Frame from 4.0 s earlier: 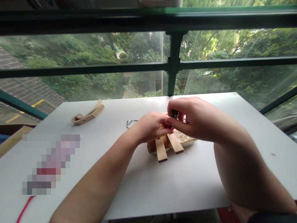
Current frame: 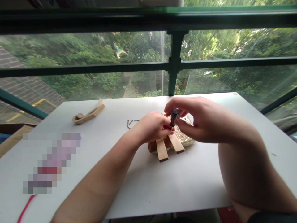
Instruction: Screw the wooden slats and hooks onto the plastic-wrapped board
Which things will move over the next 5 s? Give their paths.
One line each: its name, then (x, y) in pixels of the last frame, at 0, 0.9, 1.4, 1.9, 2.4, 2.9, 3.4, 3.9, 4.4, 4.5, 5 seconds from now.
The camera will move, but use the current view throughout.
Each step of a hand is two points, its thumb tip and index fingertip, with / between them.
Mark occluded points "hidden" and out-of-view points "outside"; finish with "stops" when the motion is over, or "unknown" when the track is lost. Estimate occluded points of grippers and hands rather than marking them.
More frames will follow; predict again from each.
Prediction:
right hand: (180, 121)/(169, 116) (173, 118)/(185, 118) (180, 125)/(166, 118) (177, 119)/(171, 120) (172, 121)/(172, 122) (177, 120)/(169, 121) (177, 124)/(171, 123) (176, 120)/(175, 120) (173, 123)/(176, 120) (175, 122)/(177, 118) (186, 117)/(172, 117)

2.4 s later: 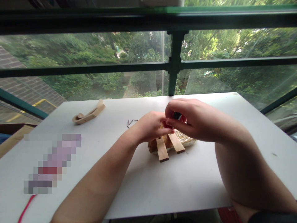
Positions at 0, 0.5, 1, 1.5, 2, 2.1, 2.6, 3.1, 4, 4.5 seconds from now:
right hand: (173, 121)/(172, 122) (177, 120)/(169, 121) (177, 124)/(171, 123) (176, 121)/(175, 121) (173, 123)/(176, 121) (175, 122)/(177, 119) (186, 117)/(172, 118) (179, 118)/(174, 117) (181, 117)/(172, 113) (177, 116)/(170, 116)

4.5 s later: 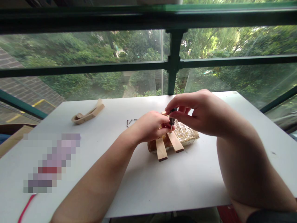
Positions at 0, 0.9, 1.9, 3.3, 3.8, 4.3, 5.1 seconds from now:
left hand: (172, 129)/(172, 131) (170, 129)/(171, 128) (174, 132)/(174, 127) (166, 127)/(172, 125) (172, 128)/(172, 127) stops
right hand: (176, 115)/(169, 115) (172, 117)/(177, 113) (173, 118)/(173, 116) (172, 115)/(178, 114) (179, 118)/(167, 116) (176, 116)/(171, 114) (178, 117)/(167, 114)

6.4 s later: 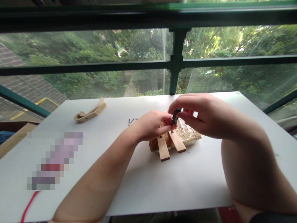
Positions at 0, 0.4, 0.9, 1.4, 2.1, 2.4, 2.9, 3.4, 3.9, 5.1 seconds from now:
left hand: (175, 127)/(175, 128) (175, 128)/(174, 127) (172, 128)/(173, 127) (170, 129)/(174, 127) (170, 130)/(173, 127) (170, 129)/(172, 126) (172, 131)/(172, 130) stops
right hand: (183, 115)/(173, 117) (176, 116)/(176, 115) (184, 115)/(168, 110) (179, 117)/(171, 115) (168, 116)/(178, 115) (170, 119)/(170, 119) (178, 123)/(173, 122) (173, 121)/(180, 122) stops

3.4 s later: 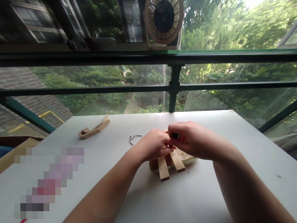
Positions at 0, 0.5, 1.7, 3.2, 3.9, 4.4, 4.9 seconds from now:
right hand: (172, 141)/(178, 142) (174, 141)/(177, 141) (174, 141)/(177, 142) (178, 138)/(171, 139) (173, 138)/(169, 138) (179, 135)/(170, 137) (174, 137)/(170, 136)

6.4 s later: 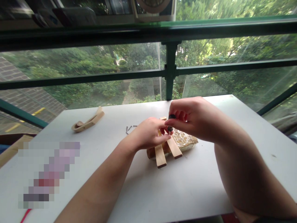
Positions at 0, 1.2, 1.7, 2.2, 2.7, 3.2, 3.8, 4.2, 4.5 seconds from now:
right hand: (170, 122)/(176, 122) (169, 123)/(170, 124) (168, 121)/(174, 124) (180, 121)/(167, 123) (173, 122)/(172, 121) (168, 125)/(173, 121) (175, 124)/(173, 123) (172, 120)/(179, 121) (169, 122)/(178, 121)

